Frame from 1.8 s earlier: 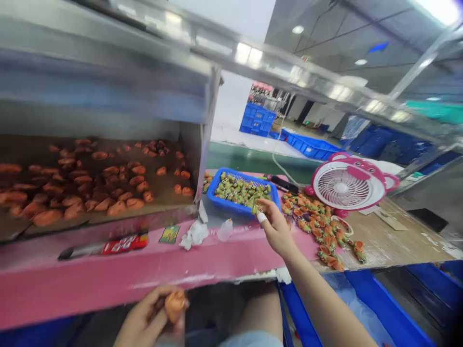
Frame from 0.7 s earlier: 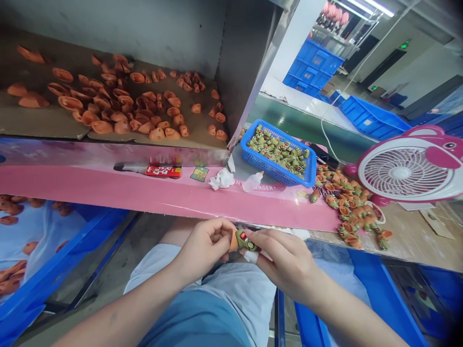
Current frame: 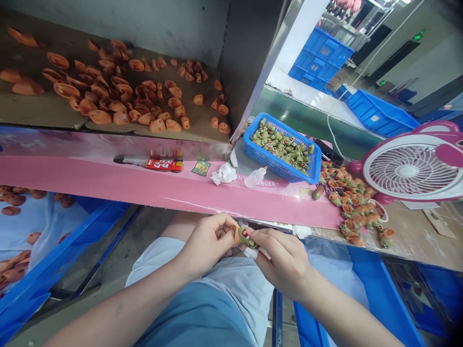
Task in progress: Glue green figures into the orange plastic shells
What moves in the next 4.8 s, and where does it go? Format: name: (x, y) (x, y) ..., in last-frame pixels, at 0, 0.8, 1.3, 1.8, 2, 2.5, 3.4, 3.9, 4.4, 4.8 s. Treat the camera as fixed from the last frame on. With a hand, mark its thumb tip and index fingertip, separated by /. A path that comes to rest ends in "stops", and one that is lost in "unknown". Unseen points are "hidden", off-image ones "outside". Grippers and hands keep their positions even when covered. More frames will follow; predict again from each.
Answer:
orange plastic shell: (237, 235) (239, 242) (241, 246) (240, 242) (241, 240) (250, 239) (243, 231) stops
green figure: (248, 238) (253, 242) (254, 248) (255, 244) (256, 241) (265, 242) (257, 238) (254, 239) (252, 242) (251, 242)
left hand: (240, 233)/(241, 236) (241, 234)/(242, 234) (244, 241)/(243, 240) (243, 234)/(239, 229) (237, 232)/(241, 229) (237, 250)/(257, 239) (243, 238)/(248, 222) (246, 243)/(245, 220) (244, 241)/(240, 220) (244, 238)/(241, 220)
right hand: (258, 243)/(247, 234) (260, 250)/(254, 238) (267, 256)/(255, 247) (261, 251)/(256, 242) (254, 252)/(258, 237) (262, 249)/(266, 234) (261, 247)/(260, 232) (259, 246)/(260, 237) (255, 251)/(259, 243) (254, 251)/(259, 246)

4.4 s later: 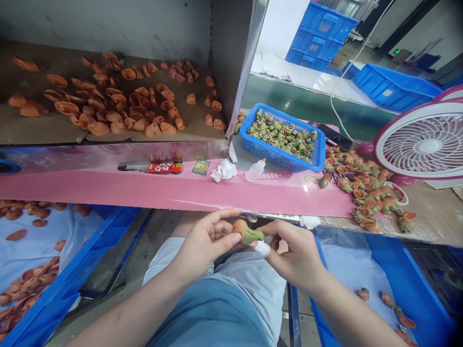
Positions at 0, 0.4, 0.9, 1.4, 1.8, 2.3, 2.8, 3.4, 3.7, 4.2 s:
left hand: (243, 235)/(240, 215) (243, 233)/(240, 216) (243, 232)/(241, 216) (245, 232)/(244, 216) (246, 231)/(245, 217) (245, 232)/(245, 217) (244, 231)/(244, 216) (245, 237)/(243, 217) (245, 239)/(244, 225) (245, 239)/(243, 231)
right hand: (256, 244)/(259, 237) (255, 245)/(259, 240) (253, 246)/(262, 245) (252, 248)/(263, 248) (252, 249)/(264, 250) (251, 252)/(265, 254) (251, 249)/(262, 251) (258, 245)/(258, 235) (258, 244)/(255, 232) (262, 243)/(253, 233)

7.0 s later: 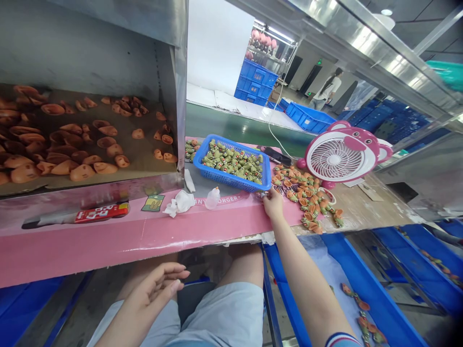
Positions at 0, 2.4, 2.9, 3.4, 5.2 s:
clear glue squeeze bottle: (213, 199) (235, 233) (253, 256) (258, 288) hidden
right hand: (262, 192)/(263, 190) (235, 238)/(240, 229) (255, 263)/(252, 246) (260, 308)/(259, 274) unknown

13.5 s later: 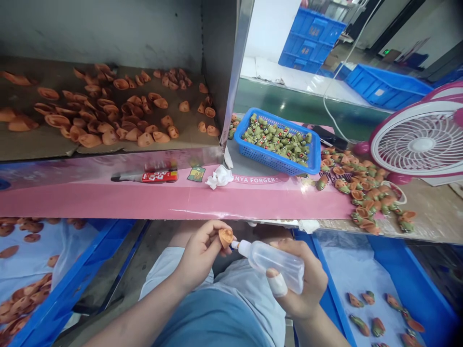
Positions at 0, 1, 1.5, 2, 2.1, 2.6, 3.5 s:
clear glue squeeze bottle: (272, 263) (253, 175) stops
orange plastic shell: (226, 237) hidden hidden (210, 225) (224, 224) (230, 237) (232, 239)
green figure: hidden hidden hidden (287, 169) (272, 195) (245, 236) (242, 238)
right hand: (268, 269)/(275, 250) (254, 189)/(259, 169) (288, 134)/(292, 132) (291, 170)/(288, 164) (276, 202)/(272, 189) (254, 247)/(245, 233) (259, 244)/(242, 236)

